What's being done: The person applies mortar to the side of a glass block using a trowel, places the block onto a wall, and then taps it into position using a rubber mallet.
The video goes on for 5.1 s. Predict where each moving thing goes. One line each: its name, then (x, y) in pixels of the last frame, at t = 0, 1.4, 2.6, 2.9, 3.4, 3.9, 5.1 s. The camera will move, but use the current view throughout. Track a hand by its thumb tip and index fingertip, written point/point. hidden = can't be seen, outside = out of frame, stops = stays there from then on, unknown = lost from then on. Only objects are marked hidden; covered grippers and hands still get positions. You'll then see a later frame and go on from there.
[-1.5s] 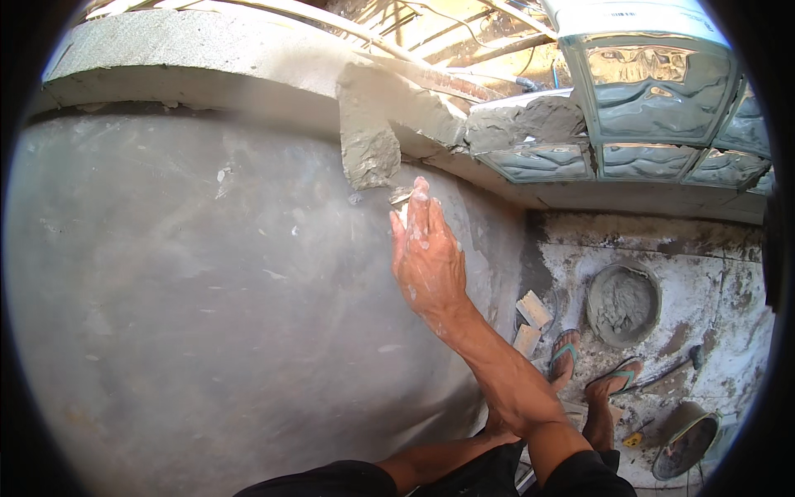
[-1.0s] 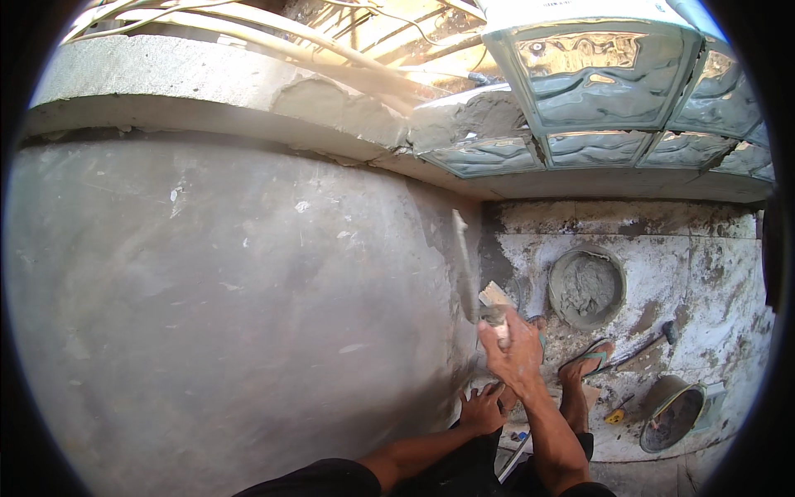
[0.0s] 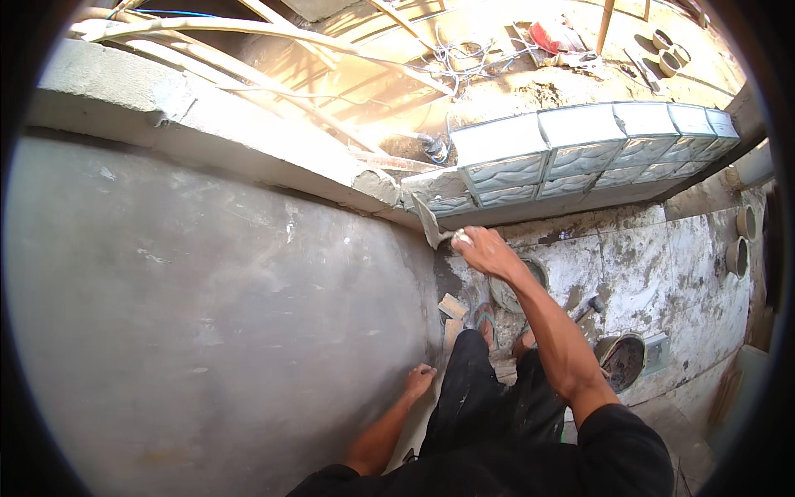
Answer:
wooden-handled trowel: (431, 227) (501, 259) (538, 299) (540, 313) (535, 288) (470, 215) (540, 299)
left hand: (435, 370)/(429, 370) (427, 319)/(427, 323) (505, 281)/(505, 284) (497, 279)/(498, 281) (473, 332)/(456, 322) (445, 370)/(440, 370) (478, 289)/(473, 291)
right hand: (458, 240)/(467, 243) (513, 291)/(521, 287) (551, 301)/(553, 297) (546, 322)/(550, 314) (541, 303)/(543, 290) (460, 240)/(467, 245) (557, 302)/(562, 296)

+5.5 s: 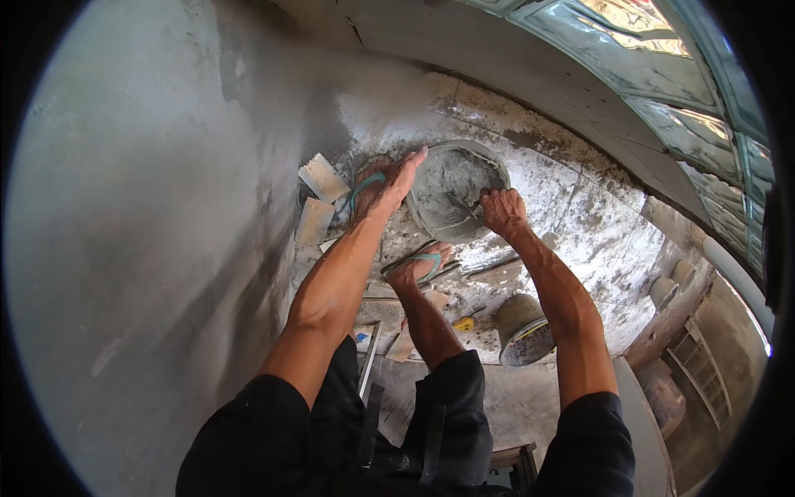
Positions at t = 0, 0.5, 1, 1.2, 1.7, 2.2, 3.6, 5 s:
wooden-handled trowel: (467, 207) (467, 240) (490, 240) (522, 165) hidden hidden (497, 268) hidden
left hand: (422, 152)/(412, 158) (426, 150)/(423, 159) (365, 208)/(341, 192) (314, 263)/(298, 253) (296, 283)/(294, 278) (300, 268)/(297, 269) (360, 192)/(334, 180) (269, 281)/(277, 276)
right hand: (487, 211)/(490, 207) (479, 261)/(483, 245) (484, 271)/(491, 254) (496, 229)/(499, 219) unknown

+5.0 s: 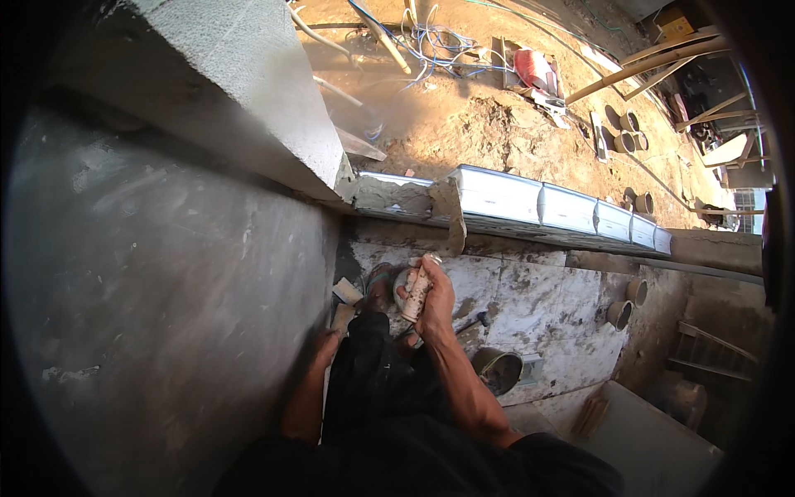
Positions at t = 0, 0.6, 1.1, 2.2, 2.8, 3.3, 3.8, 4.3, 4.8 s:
wooden-handled trowel: (455, 234) (489, 309) (439, 295) (508, 259) (501, 198) (560, 214) (486, 311) (414, 296) (433, 299)
left hand: (338, 332)/(339, 333) (348, 310)/(345, 310) (394, 272)/(388, 267) (338, 347)/(323, 343) (344, 319)/(340, 320) (352, 316)/(350, 317) (373, 317)/(349, 313) (352, 336)/(337, 313) (381, 335)/(373, 308)
right hand: (429, 258)/(417, 264) (475, 340)/(469, 347) (453, 299)/(451, 296) (512, 295)/(518, 279) (528, 190)/(537, 220) (585, 207)/(594, 239) (496, 328)/(496, 331) (418, 301)/(418, 305) (444, 306)/(443, 313)

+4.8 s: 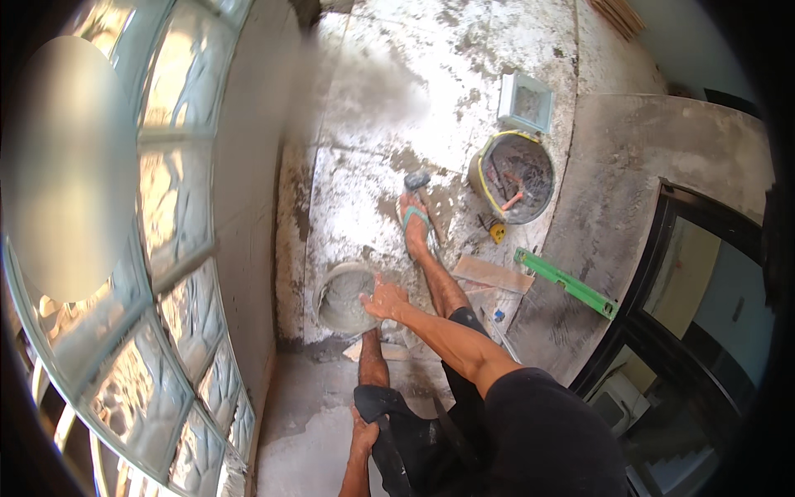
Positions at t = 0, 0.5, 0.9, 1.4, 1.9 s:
clear square glass block: (527, 103) (527, 103) (526, 102) (510, 93) (493, 80)
left hand: (383, 415)/(356, 400) (428, 164)/(413, 158) (511, 105)/(496, 107) (490, 96)/(484, 98) (458, 96)/(457, 96)
right hand: (370, 293)/(386, 279) (547, 108)/(556, 118) (530, 111)/(551, 120) (515, 104)/(539, 104) (498, 90)/(537, 82)

